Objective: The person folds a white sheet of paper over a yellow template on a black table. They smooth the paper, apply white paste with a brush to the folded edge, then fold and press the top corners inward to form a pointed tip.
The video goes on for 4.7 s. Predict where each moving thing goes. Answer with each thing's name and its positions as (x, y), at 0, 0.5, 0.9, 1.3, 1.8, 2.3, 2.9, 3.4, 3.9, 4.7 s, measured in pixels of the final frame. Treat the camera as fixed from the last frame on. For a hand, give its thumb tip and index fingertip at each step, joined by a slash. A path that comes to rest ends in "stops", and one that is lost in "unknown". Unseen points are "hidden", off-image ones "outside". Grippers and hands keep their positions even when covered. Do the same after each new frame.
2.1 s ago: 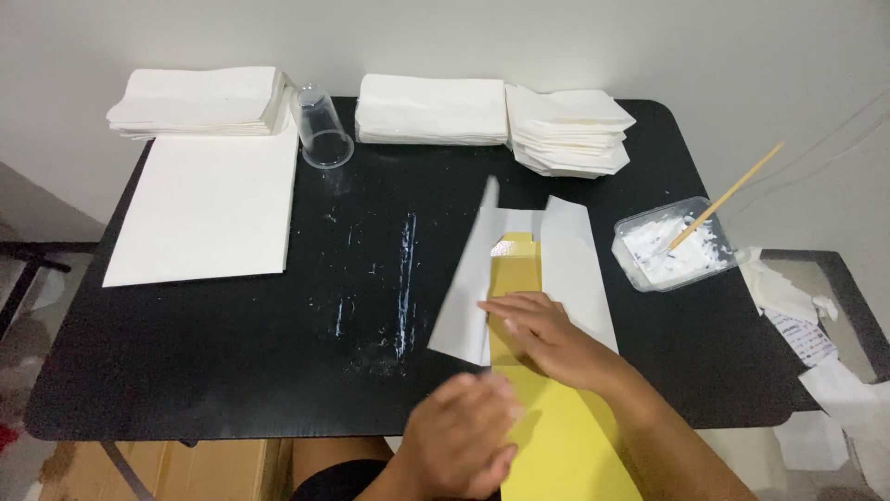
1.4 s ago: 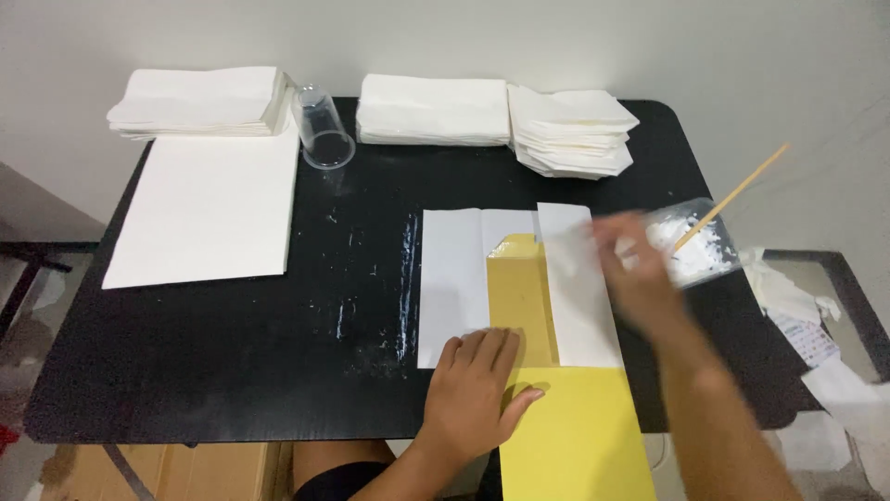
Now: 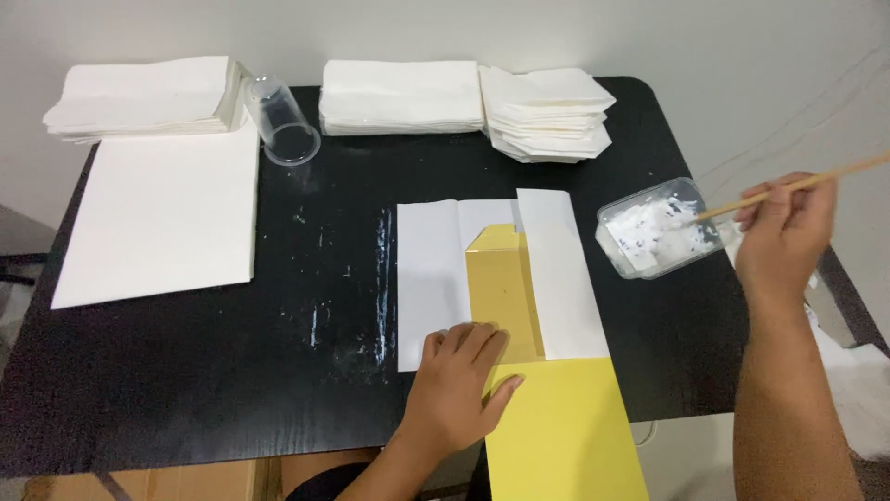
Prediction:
wooden paste brush: (783, 189) (769, 200) (616, 217) (469, 237) (438, 254) (439, 252) (441, 233) (435, 231) (428, 236) (446, 217)
left hand: (517, 378)/(506, 338) (519, 382)/(507, 339) (500, 413)/(483, 355) (495, 414)/(473, 358) stops
right hand: (786, 182)/(781, 190) (809, 186)/(812, 191) (653, 206)/(665, 187) (476, 256)/(477, 253) (447, 278)/(447, 278) (449, 271)/(450, 272) (447, 252)/(452, 252) (446, 252)/(450, 248) (440, 254)/(438, 256) (451, 235)/(453, 228)

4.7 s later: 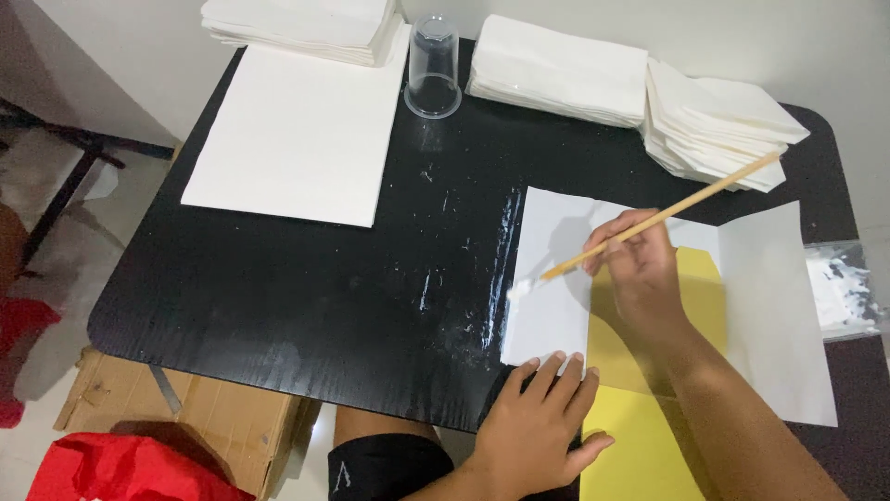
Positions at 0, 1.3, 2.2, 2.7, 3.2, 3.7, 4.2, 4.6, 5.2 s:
wooden paste brush: (645, 224) (633, 194) (629, 197) (650, 174) (638, 150) outside outside outside outside
white paper sheet: (661, 299) (660, 298) (661, 297) (663, 299) (664, 299) (671, 307) stops
right hand: (605, 240)/(612, 233) (593, 213)/(600, 210) (594, 223)/(595, 218) (610, 194)/(617, 192) (601, 168)/(605, 166) outside outside outside outside

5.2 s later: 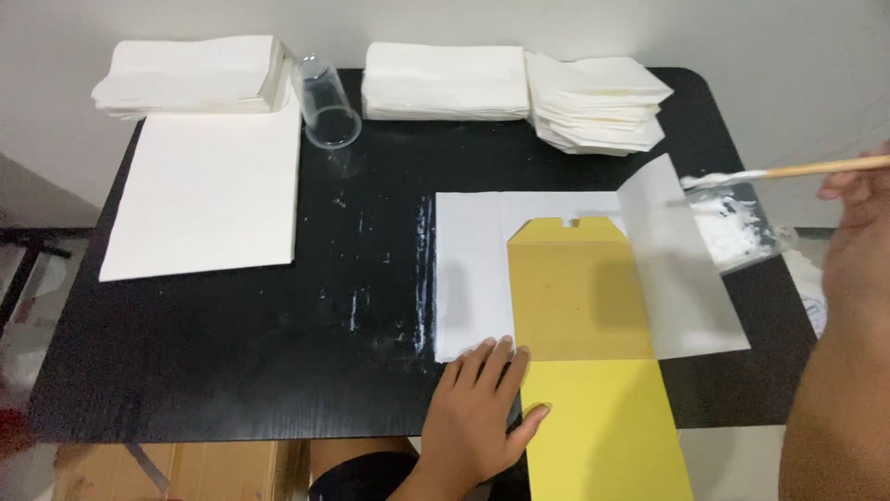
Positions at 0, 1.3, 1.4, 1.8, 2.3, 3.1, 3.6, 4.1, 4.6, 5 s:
wooden paste brush: (793, 171) (509, 120) (510, 113) (512, 113) (498, 117) (476, 152) (500, 124) (494, 128) (510, 122) (518, 114)
right hand: outside/(873, 154) (484, 146)/(488, 146) (486, 137)/(491, 135) (488, 134)/(492, 135) (479, 138)/(484, 138) (466, 174)/(471, 172) (477, 150)/(485, 146) (477, 152)/(485, 152) (493, 137)/(499, 129) (498, 128)/(502, 129)

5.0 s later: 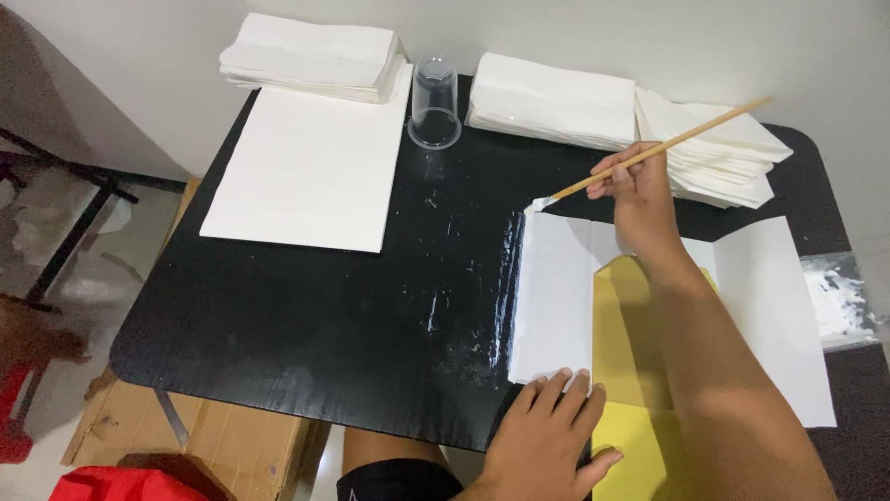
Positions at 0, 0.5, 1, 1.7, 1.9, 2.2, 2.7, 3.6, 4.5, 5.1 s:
wooden paste brush: (651, 152) (650, 146) outside outside (887, 264) stops
white paper sheet: (659, 316) (660, 316) (673, 325) (686, 328) (686, 327) (673, 325) (645, 321) (618, 314) (625, 316) (617, 310)
left hand: (621, 455)/(601, 390) (621, 456)/(602, 391) (624, 459)/(604, 390) (629, 458)/(613, 395) (630, 458)/(615, 395) (627, 458)/(613, 395) (627, 458)/(610, 395) (637, 315)/(643, 289) (681, 306)/(667, 260) (710, 337)/(715, 298)
right hand: (618, 161)/(619, 162) (622, 155)/(623, 154) outside (867, 252)/outside (885, 278)/outside (823, 348)/(784, 351) (757, 327)/(713, 329) (678, 331)/(676, 338) (706, 401)/(723, 348) (666, 421)/(698, 369)

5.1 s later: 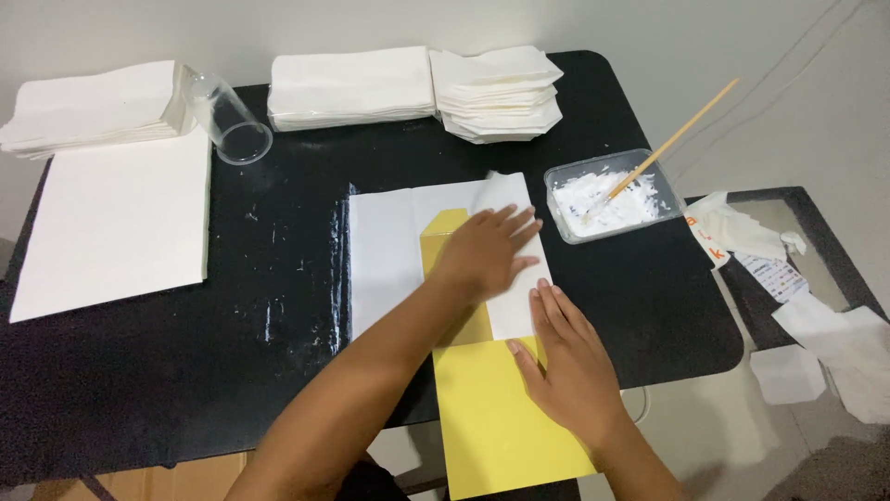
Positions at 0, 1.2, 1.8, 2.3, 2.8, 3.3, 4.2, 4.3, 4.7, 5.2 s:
white paper sheet: (452, 262) (448, 263) (452, 262) (449, 261) (448, 263) (464, 268) (481, 260) stops
left hand: (537, 259)/(539, 222) (482, 326)/(485, 293) (403, 205)/(391, 190) (394, 205)/(373, 186) (395, 284)/(337, 229) (420, 333)/(345, 248) (462, 334)/(458, 286) (465, 335)/(467, 292) (487, 349)/(483, 306) (494, 360)/(497, 337)
right hand: (507, 346)/(528, 290) (479, 243)/(467, 217) (480, 240)/(466, 215) (480, 239)/(465, 214) (479, 237)/(466, 213) (481, 240)/(468, 217) (504, 241)/(493, 208) (506, 241)/(495, 208) (501, 234)/(494, 205) (495, 232)/(496, 199)

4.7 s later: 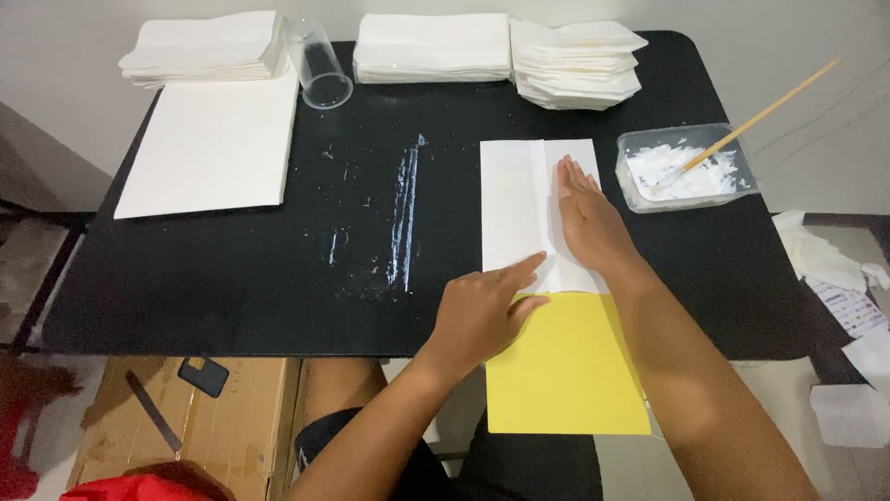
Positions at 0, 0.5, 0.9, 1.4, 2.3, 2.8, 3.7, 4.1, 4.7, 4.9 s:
white paper sheet: (542, 214) (542, 213) (539, 214) (541, 214) (543, 213) (501, 225) (498, 226) (494, 223) (496, 223) (500, 227)
yellow cardboard template: (553, 296) (553, 296) (553, 296) (553, 296) (550, 296) (504, 309) stops
left hand: (539, 298)/(540, 255) (545, 306)/(551, 287) (535, 279)/(540, 259) (543, 212)/(557, 180) (538, 468)/(555, 359) (475, 475)/(497, 383) (497, 257)/(504, 224) (513, 241)/(487, 234) (510, 240)/(500, 215) (483, 250)/(480, 216)
right hand: (566, 190)/(560, 166) (561, 185)/(564, 157) (558, 285)/(559, 262) (553, 294)/(553, 263) (585, 278)/(568, 259) (529, 290)/(516, 260) (525, 280)/(506, 264) (526, 279)/(503, 263) (530, 277)/(507, 266) (529, 278)/(517, 267)

